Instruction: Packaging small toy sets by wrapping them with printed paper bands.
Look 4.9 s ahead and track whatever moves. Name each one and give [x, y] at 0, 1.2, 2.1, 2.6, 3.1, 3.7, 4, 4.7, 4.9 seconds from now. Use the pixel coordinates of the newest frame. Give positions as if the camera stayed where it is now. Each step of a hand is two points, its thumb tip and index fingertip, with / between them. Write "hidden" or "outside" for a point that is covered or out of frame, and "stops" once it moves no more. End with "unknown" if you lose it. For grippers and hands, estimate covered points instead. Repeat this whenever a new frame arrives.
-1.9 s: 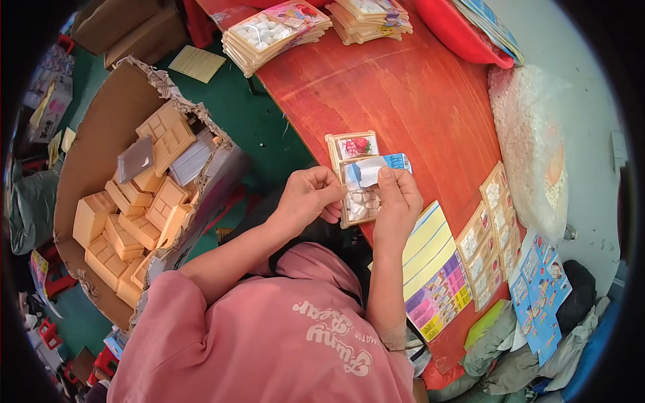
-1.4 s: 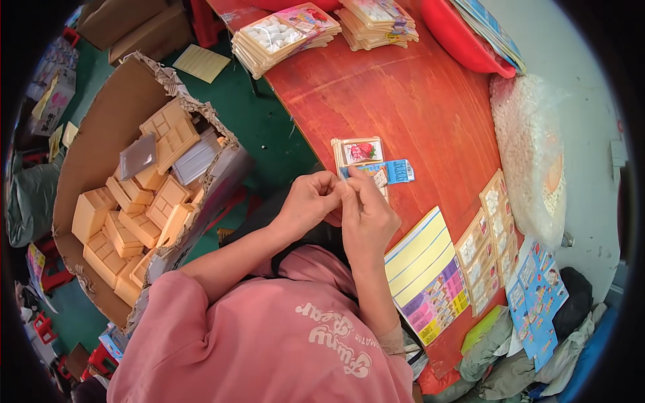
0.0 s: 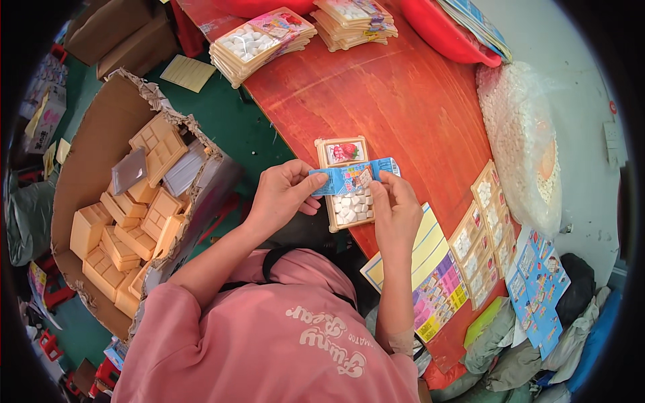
left hand: [323, 174]/[317, 183] [318, 171]/[314, 184] [329, 167]/[334, 179] [327, 166]/[334, 180] [325, 171]/[331, 170] [336, 169]/[337, 180] [338, 170]/[340, 180] [325, 170]/[332, 173] [331, 164]/[336, 170]
right hand: [376, 183]/[382, 176] [338, 210]/[350, 182] [343, 205]/[352, 181] [343, 206]/[349, 183] [341, 205]/[347, 183] [345, 232]/[357, 194] [389, 162]/[397, 171] [409, 167]/[403, 173] [409, 167]/[405, 175]

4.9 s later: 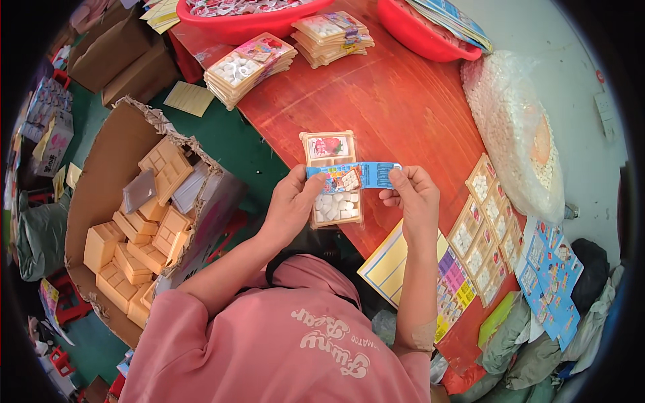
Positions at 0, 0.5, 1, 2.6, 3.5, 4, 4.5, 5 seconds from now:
tan toy tray with white pieces: [333, 178] [354, 174] [361, 180] [346, 162] [321, 160] [349, 160] [381, 173] [380, 178]
blue printed paper band: [348, 177] [357, 173] [358, 181] [352, 152] [326, 154] [351, 158] [380, 174] [379, 180]
left hand: [321, 172]/[328, 178] [353, 183]/[340, 177] [360, 197]/[345, 178] [309, 145]/[347, 171] [315, 163]/[324, 188] [322, 139]/[345, 150] [342, 154]/[348, 150] [352, 164]/[357, 156]
right hand: [395, 168]/[393, 176] [374, 165]/[377, 175] [357, 165]/[364, 173] [358, 160]/[359, 173] [330, 158]/[341, 172] [400, 172]/[379, 161] [387, 185]/[381, 173] [387, 191]/[380, 176]

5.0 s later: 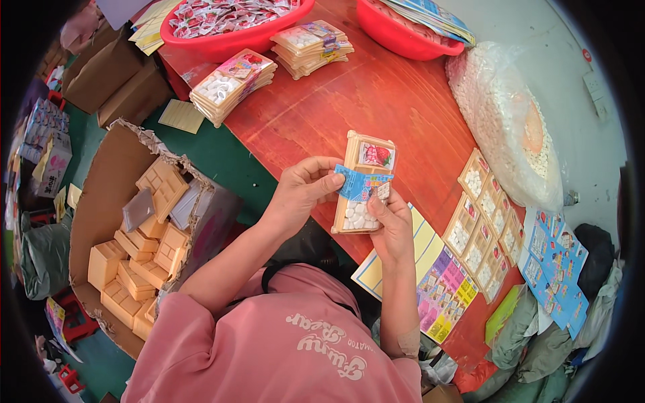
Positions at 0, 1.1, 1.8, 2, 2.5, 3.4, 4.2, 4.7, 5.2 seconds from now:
tan toy tray with white pieces: [364, 183] [351, 179] [356, 172] [348, 162] [348, 100] [340, 86] stops
blue printed paper band: [362, 185] [352, 181] [355, 172] [349, 160] [348, 94] [343, 81] stops
purple printed paper band: [433, 274] [433, 274] [433, 274] [433, 274] [433, 274] [433, 274] [423, 288] [447, 312] [468, 291]
yellow backing sheet of printed bands: [421, 270] [421, 270] [421, 270] [421, 270] [421, 270] [425, 259] [419, 284] [425, 285] [421, 290]
left hand: [336, 172]/[342, 163] [334, 175]/[335, 171] [344, 176]/[344, 165] [334, 158]/[338, 151] [314, 109]/[291, 88] [408, 217]/[417, 195] [418, 239]/[419, 234] [422, 239]/[422, 236] [451, 248]/[466, 233]
right hand: [374, 195]/[366, 181] [354, 190]/[353, 179] [368, 183]/[361, 179] [362, 171]/[356, 169] [356, 105]/[351, 105] [449, 215]/[447, 214] [432, 268]/[440, 251] [475, 315]/[473, 319] [486, 315]/[489, 317]

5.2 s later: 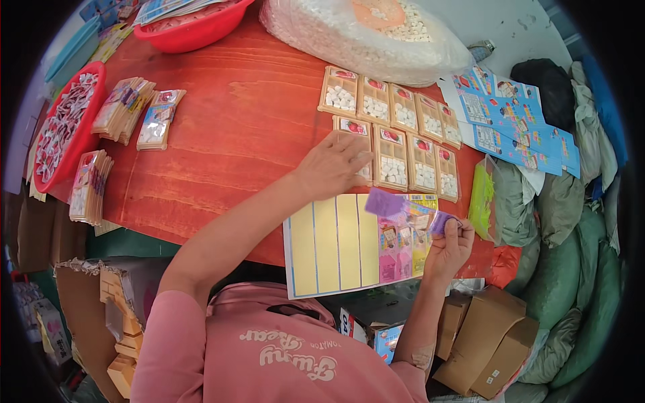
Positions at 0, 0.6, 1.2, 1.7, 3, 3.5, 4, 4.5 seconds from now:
tan toy tray with white pieces: [354, 149] [223, 215] [210, 224] [210, 224] [190, 257] [174, 263] [169, 243] [163, 116]
purple printed paper band: [408, 213] [266, 206] [198, 229] [208, 211] [190, 252] [162, 255] [160, 234] [156, 107]
left hand: [361, 179]/[370, 153] [245, 252]/[237, 220] [175, 230]/[163, 190] [197, 211]/[188, 194] [179, 252]/[185, 251] [171, 254]/[186, 253] [152, 233]/[165, 223] [139, 197]/[147, 182]
right hand: [452, 222]/[459, 221] [318, 197]/[338, 154] [252, 189]/[254, 160] [256, 190]/[270, 173] [214, 228]/[226, 220] [168, 249]/[181, 248] [177, 221]/[184, 215] [175, 111]/[176, 113]

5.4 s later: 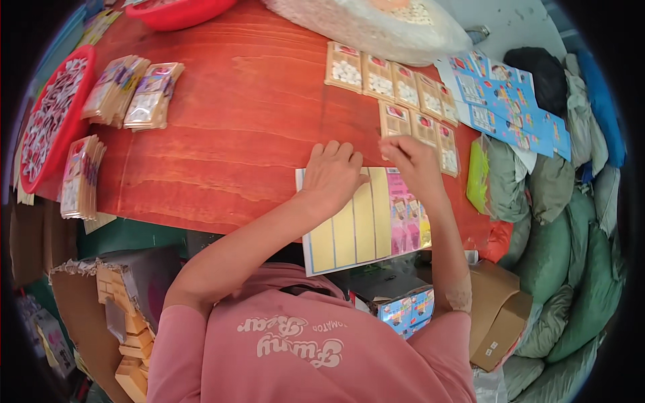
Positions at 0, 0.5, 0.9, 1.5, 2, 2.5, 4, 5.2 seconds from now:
tan toy tray with white pieces: [345, 68] [345, 68] [345, 68] [345, 68] [332, 73] [238, 193] [218, 229] [196, 242]
pink printed paper band: [397, 212] [397, 217] [396, 217] [489, 238] [420, 182] [325, 201] [217, 220] [187, 234]
yellow backing sheet of printed bands: [363, 218] [375, 220] [374, 220] [381, 214] [370, 218] stops
left hand: [360, 176]/[354, 163] [362, 172]/[359, 169] [360, 173]/[359, 170] [364, 166]/[363, 161] [345, 99]/[346, 73] [277, 230]/[250, 184] [192, 232]/[195, 232] [194, 241]/[212, 233]
right hand: [383, 148]/[381, 144] [396, 190]/[392, 172] [396, 190]/[389, 172] [484, 221]/[485, 223] [463, 196]/[471, 188] [351, 150]/[356, 120] [239, 207]/[253, 185] [187, 234]/[202, 230]

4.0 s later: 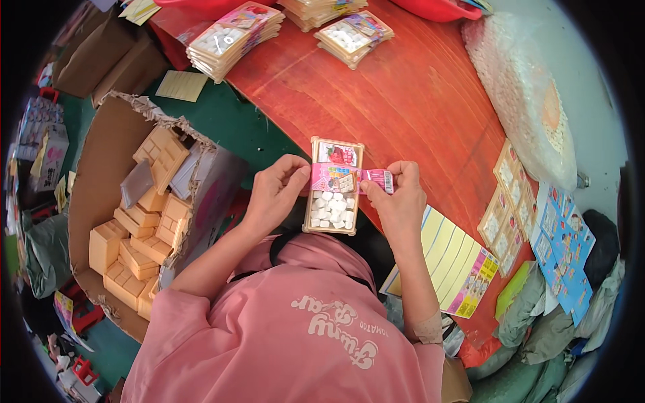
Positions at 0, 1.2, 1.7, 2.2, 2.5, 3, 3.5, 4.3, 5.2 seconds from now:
tan toy tray with white pieces: [334, 186] [307, 181] [312, 170] [369, 71] [361, 26] [352, 28] stops
pink printed paper band: [346, 179] [318, 170] [316, 158] [376, 56] [368, 20] [359, 24] stops
tan toy tray with white pieces: [507, 166] [507, 166] [507, 166] [507, 166] [507, 166] [507, 166] [507, 166] [507, 166] [477, 145]
pink printed paper band: [465, 280] [465, 280] [465, 280] [465, 280] [465, 280] [467, 283] [468, 286] [504, 333] [495, 293]
yellow backing sheet of printed bands: [445, 264] [445, 264] [445, 264] [445, 264] [445, 264] [445, 264] [441, 269] [452, 271] [447, 279]
left hand: [308, 170]/[306, 172] [304, 178]/[325, 185] [301, 160]/[321, 163] [301, 82]/[310, 77] [312, 91]/[322, 90] [407, 167]/[408, 149] [454, 241]/[455, 234] [458, 247]/[460, 242] [476, 162]/[482, 148]
right hand: [366, 183]/[389, 175] [325, 171]/[336, 178] [329, 155]/[351, 150] [380, 79]/[373, 79] [370, 28]/[367, 32] [440, 105]/[436, 107] [480, 261]/[484, 252] [497, 328]/[500, 326] [506, 298]/[511, 299]

